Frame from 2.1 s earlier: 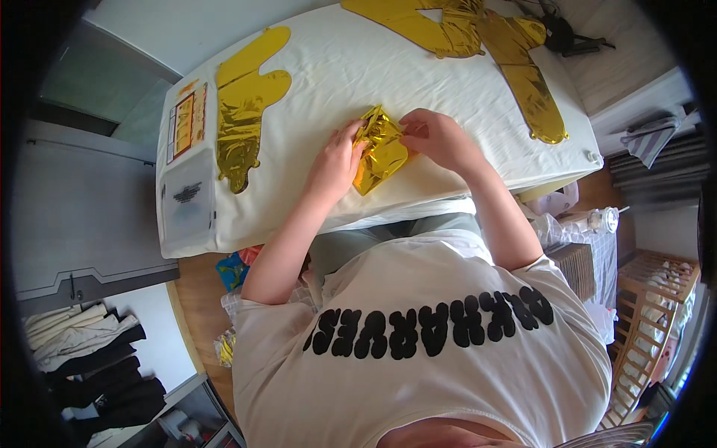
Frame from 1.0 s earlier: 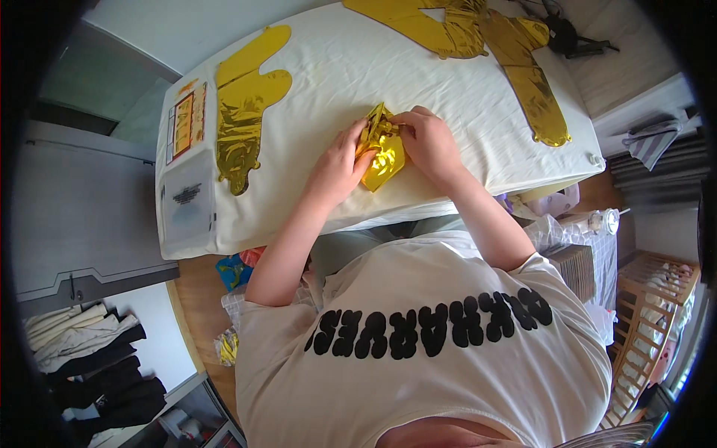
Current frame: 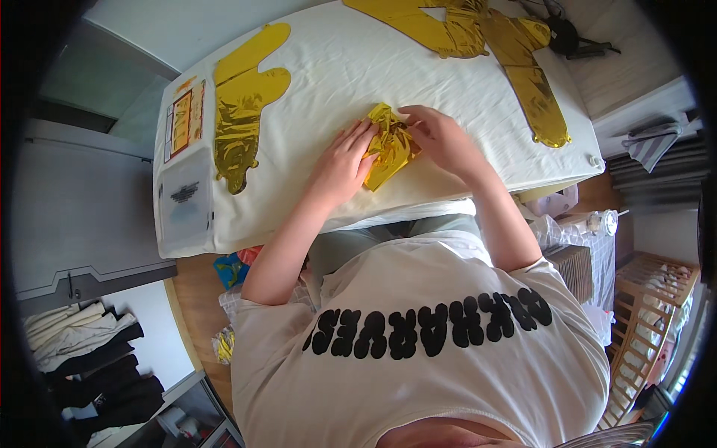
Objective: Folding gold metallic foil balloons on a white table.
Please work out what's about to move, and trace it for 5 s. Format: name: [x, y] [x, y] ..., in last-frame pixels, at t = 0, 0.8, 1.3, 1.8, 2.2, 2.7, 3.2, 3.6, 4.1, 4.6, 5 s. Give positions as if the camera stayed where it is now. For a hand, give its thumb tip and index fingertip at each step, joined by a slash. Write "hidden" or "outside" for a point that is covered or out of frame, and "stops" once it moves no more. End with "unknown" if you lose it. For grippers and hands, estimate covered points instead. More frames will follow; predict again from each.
folded gold foil balloon: [388, 147] [387, 146] [391, 148] [386, 149] [392, 150] [392, 151] [391, 151] [393, 159] [399, 171] [399, 172] [408, 194]
left hand: [371, 154]/[375, 124] [380, 156]/[378, 125] [383, 136]/[389, 115] [391, 142]/[403, 120] unknown
right hand: [413, 130]/[404, 118] [418, 141]/[402, 126] [421, 135]/[413, 113] [419, 141]/[408, 128] [433, 142]/[432, 130] [431, 149]/[424, 138] [429, 153]/[412, 136] [424, 178]/[416, 151] [410, 201]/[413, 164] [409, 204]/[403, 171] [435, 208]/[418, 194]

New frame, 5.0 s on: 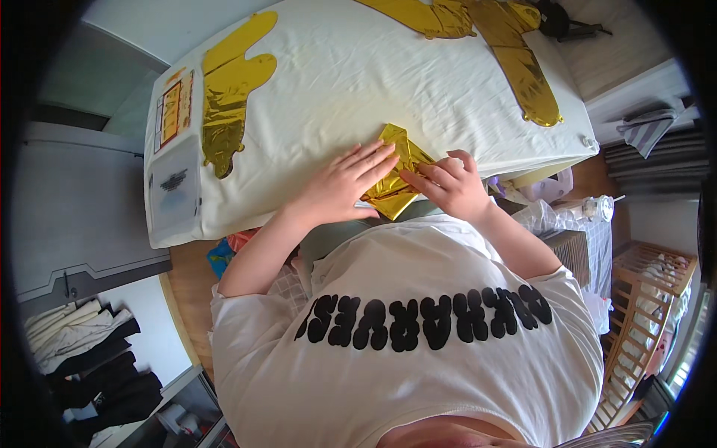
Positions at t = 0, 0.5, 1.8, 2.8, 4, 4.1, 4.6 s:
folded gold foil balloon: [395, 174] [392, 163] [392, 117] [387, 122] [389, 135] [389, 136] [392, 147]
left hand: [380, 206]/[395, 156] [369, 182]/[389, 140] [388, 136]/[379, 92] [386, 156]/[368, 91] [379, 170]/[387, 113] [392, 170]/[410, 124] [396, 182]/[411, 133]
right hand: [424, 188]/[405, 173] [425, 171]/[411, 158] [414, 140]/[411, 99] [412, 152]/[400, 102] [419, 173]/[410, 117] [421, 172]/[411, 120] [426, 180]/[419, 127]

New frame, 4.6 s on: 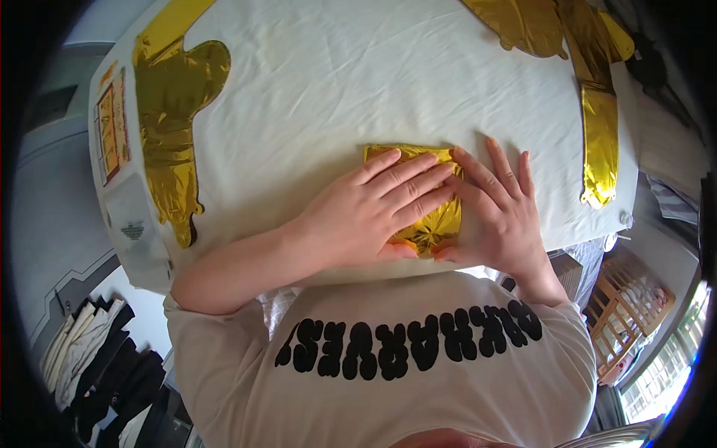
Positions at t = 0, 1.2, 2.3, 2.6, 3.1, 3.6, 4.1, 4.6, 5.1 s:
folded gold foil balloon: [412, 200] [415, 211] [425, 183] [425, 182] [420, 181] [417, 192] [412, 199] [400, 188] [390, 199]
left hand: [411, 254]/[442, 192] [414, 273]/[445, 202] [417, 225]/[465, 164] [386, 228]/[466, 165] [370, 229]/[454, 161] [395, 234]/[441, 169] [392, 223]/[407, 169] [391, 181]/[396, 122] [384, 212]/[418, 151]

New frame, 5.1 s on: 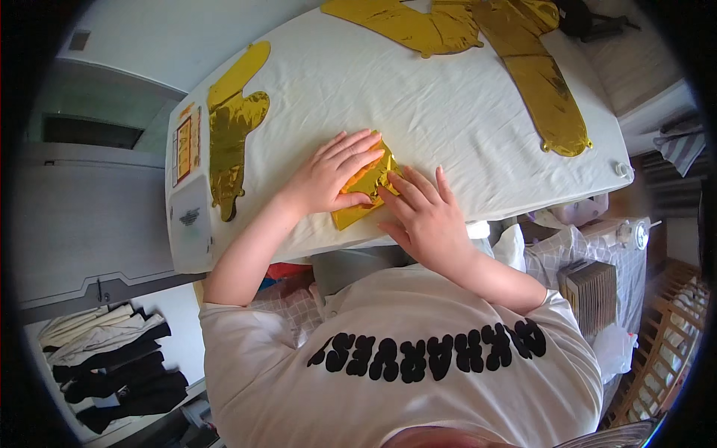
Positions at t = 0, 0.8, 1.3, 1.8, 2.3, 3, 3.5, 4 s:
folded gold foil balloon: [366, 183] [365, 179] [364, 165] [368, 159] [369, 161] [357, 144] [346, 133] [341, 136]
left hand: [369, 200]/[380, 144] [350, 241]/[376, 141] [361, 185]/[374, 134] [360, 179]/[376, 138] [366, 186]/[376, 141] [348, 159]/[357, 131] [331, 135]/[344, 125] [335, 142]/[347, 133]
right hand: [387, 226]/[383, 190] [401, 189]/[381, 176] [392, 160]/[378, 144] [394, 145]/[391, 124] [394, 142]/[385, 119] [390, 136]/[388, 119] [397, 151]/[380, 129] [386, 149]/[373, 138]

